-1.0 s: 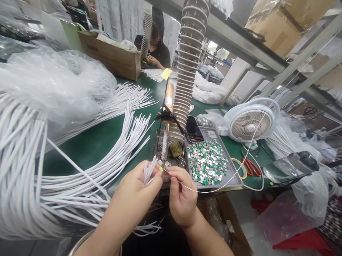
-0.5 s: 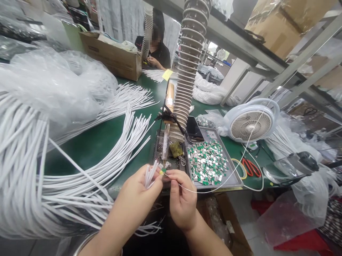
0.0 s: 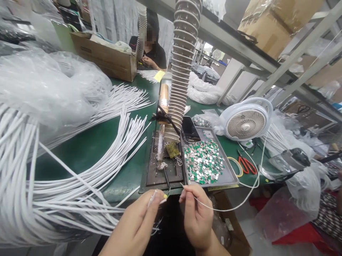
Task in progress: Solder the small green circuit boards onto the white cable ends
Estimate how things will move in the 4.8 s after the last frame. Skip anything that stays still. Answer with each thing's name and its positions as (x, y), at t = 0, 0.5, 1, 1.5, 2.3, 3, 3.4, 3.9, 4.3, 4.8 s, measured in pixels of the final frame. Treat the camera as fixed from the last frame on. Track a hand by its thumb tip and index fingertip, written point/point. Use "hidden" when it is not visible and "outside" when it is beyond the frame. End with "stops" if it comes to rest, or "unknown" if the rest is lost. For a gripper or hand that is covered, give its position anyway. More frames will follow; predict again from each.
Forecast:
bunch of white cable ends: (152, 198) (151, 200) (145, 193) (136, 198) (145, 190) (145, 186) (143, 187) (143, 188) (143, 184) (143, 180)
solder wire: (224, 210) (244, 174) (239, 170) (232, 201) (210, 197) (209, 205) (209, 203) (206, 202) (206, 199) (205, 197)
small green circuit board: hidden hidden hidden hidden (164, 179) (163, 178) (163, 178) (162, 177) (162, 174) (162, 171)
left hand: (161, 198)/(164, 208) (162, 201)/(160, 211) (155, 193)/(154, 201) (156, 190)/(155, 196) (160, 182)/(160, 186) (161, 178)/(159, 178) (158, 179)/(157, 181) (159, 180)/(157, 181) (158, 176)/(157, 178) (159, 173)/(157, 174)
right hand: (188, 196)/(181, 191) (204, 162)/(199, 163) (197, 160)/(192, 160) (189, 177)/(184, 177) (168, 178)/(167, 182) (177, 190)/(168, 184) (175, 189)/(166, 185) (173, 190)/(164, 186) (172, 187)/(163, 183) (171, 184)/(162, 179)

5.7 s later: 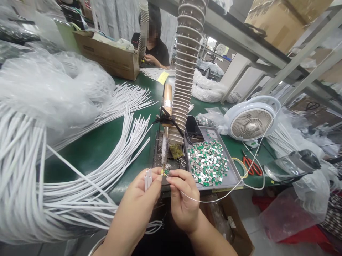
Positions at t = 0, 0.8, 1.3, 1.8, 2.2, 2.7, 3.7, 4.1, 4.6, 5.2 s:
bunch of white cable ends: (148, 180) (149, 183) (149, 180) (148, 180) (148, 183) (150, 189) (150, 183) (147, 180) (145, 179) (146, 182)
solder wire: (209, 201) (211, 201) (210, 199) (210, 200) (210, 202) (213, 204) (212, 198) (210, 195) stops
small green circuit board: (166, 172) (167, 174) (166, 172) (167, 172) (166, 176) (167, 188) (166, 174) (165, 170) stops
left hand: (164, 174)/(162, 175) (163, 175)/(163, 176) (164, 173)/(161, 174) (164, 173)/(162, 172) (162, 176)/(162, 178) (164, 186)/(166, 187) (165, 180)/(165, 187) (164, 177)/(163, 184) stops
right hand: (176, 186)/(166, 180) (176, 188)/(167, 182) (174, 185)/(166, 180) (175, 185)/(166, 179) (177, 188)/(168, 182) (176, 187)/(170, 190) (178, 186)/(169, 185) (176, 183)/(167, 181) stops

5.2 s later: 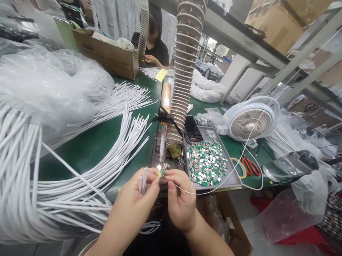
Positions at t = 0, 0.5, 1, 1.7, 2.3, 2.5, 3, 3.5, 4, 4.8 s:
bunch of white cable ends: (143, 181) (145, 183) (145, 181) (142, 178) (142, 179) (145, 182) (152, 200) (150, 196) (154, 193) (149, 195)
solder wire: (206, 193) (210, 196) (208, 194) (208, 192) (208, 193) (209, 193) (228, 214) (244, 171) (243, 181) (218, 214)
small green circuit board: (161, 170) (163, 178) (164, 177) (164, 172) (164, 173) (164, 176) (183, 212) hidden hidden hidden
left hand: (160, 178)/(158, 183) (161, 179)/(160, 182) (162, 179)/(161, 183) (159, 174)/(158, 178) (160, 175)/(159, 180) (161, 178)/(161, 183) (164, 195)/(170, 192) (161, 192)/(165, 196) (163, 189)/(164, 192) (163, 185)/(160, 203)
right hand: (172, 183)/(164, 181) (174, 184)/(166, 182) (173, 184)/(165, 182) (172, 179)/(163, 178) (172, 181)/(163, 180) (173, 184)/(164, 183) (190, 199)/(180, 196) (200, 162)/(194, 162) (200, 164)/(193, 161) (177, 190)/(171, 191)

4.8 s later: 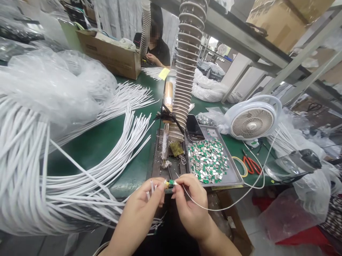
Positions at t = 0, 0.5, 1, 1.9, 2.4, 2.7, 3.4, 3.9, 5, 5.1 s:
bunch of white cable ends: (151, 191) (152, 189) (152, 190) (148, 184) (147, 181) (147, 177) (146, 174) (146, 175) (151, 183) (151, 182)
solder wire: (219, 210) (218, 198) (214, 200) (211, 206) (209, 204) (208, 200) (208, 198) (208, 198) (214, 186) (214, 184)
small green circuit board: (172, 183) (169, 180) (169, 181) (167, 175) (167, 173) (166, 170) (166, 168) (166, 169) (169, 180) (168, 179)
left hand: (165, 181)/(162, 199) (163, 182)/(158, 197) (165, 184)/(158, 198) (166, 178)/(163, 178) (164, 175)/(162, 176) (165, 171)/(162, 174) (164, 169)/(161, 169) (166, 169)/(162, 171) (165, 179)/(166, 185) (163, 178)/(166, 185)
right hand: (179, 187)/(173, 187) (176, 183)/(171, 181) (176, 184)/(171, 183) (179, 191)/(169, 184) (177, 188)/(166, 182) (175, 186)/(166, 179) (174, 183)/(165, 177) (175, 183)/(165, 176) (171, 181)/(167, 183) (170, 180)/(166, 182)

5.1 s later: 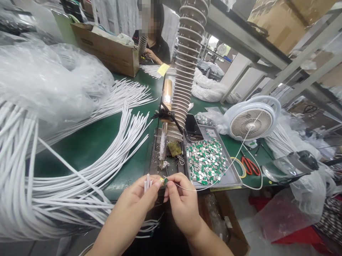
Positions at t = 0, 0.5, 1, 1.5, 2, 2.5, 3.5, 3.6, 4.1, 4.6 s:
bunch of white cable ends: (148, 183) (145, 175) (144, 173) (142, 175) (143, 175) (144, 177) (138, 192) (138, 195) (139, 197) (139, 201)
solder wire: (213, 186) (212, 179) (212, 177) (212, 177) (212, 178) (213, 183) (227, 200) (222, 211) (226, 217) (230, 235)
small green circuit board: (166, 181) (164, 173) (164, 171) (163, 173) (163, 174) (164, 177) (158, 191) (159, 193) (160, 196) (160, 199)
black tweezers: (167, 172) hidden hidden hidden hidden hidden (172, 172) (171, 170) (169, 171) (171, 180)
left hand: (160, 179)/(163, 187) (160, 170)/(162, 176) (160, 168)/(159, 178) (160, 170)/(158, 180) (159, 170)/(158, 181) (159, 173)/(159, 181) (155, 187)/(155, 196) (155, 190)/(153, 200) (157, 192)/(155, 201) (155, 195)/(156, 203)
right hand: (168, 181)/(164, 184) (166, 174)/(162, 178) (166, 172)/(163, 174) (165, 175)/(161, 178) (165, 177)/(162, 179) (170, 178)/(163, 178) (178, 176)/(168, 173) (181, 176)/(172, 174) (181, 179)/(173, 179) (183, 188)/(175, 190)

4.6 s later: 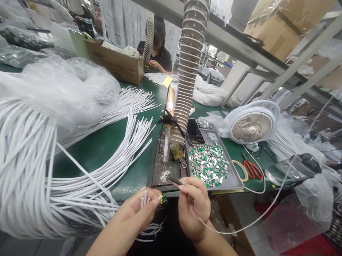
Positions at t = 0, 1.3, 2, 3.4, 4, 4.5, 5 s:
bunch of white cable ends: (145, 201) (145, 204) (146, 193) (148, 176) (149, 174) (147, 178) (151, 184)
solder wire: (231, 233) (233, 219) (220, 203) (211, 187) (211, 188) (210, 189) (212, 191)
small green circuit board: (164, 200) (164, 202) (164, 191) (167, 174) (167, 173) (166, 176) (168, 182)
black tweezers: (175, 181) (177, 180) (176, 163) hidden hidden hidden hidden
left hand: (160, 195)/(160, 204) (160, 198)/(160, 207) (159, 188)/(158, 195) (165, 169)/(161, 177) (167, 168)/(161, 177) (164, 171)/(160, 180) (165, 180)/(164, 188)
right hand: (186, 188)/(178, 190) (188, 186)/(182, 188) (180, 180)/(175, 167) (168, 181)/(164, 178) (168, 181)/(164, 178) (167, 183)/(164, 180) (171, 185)/(166, 186)

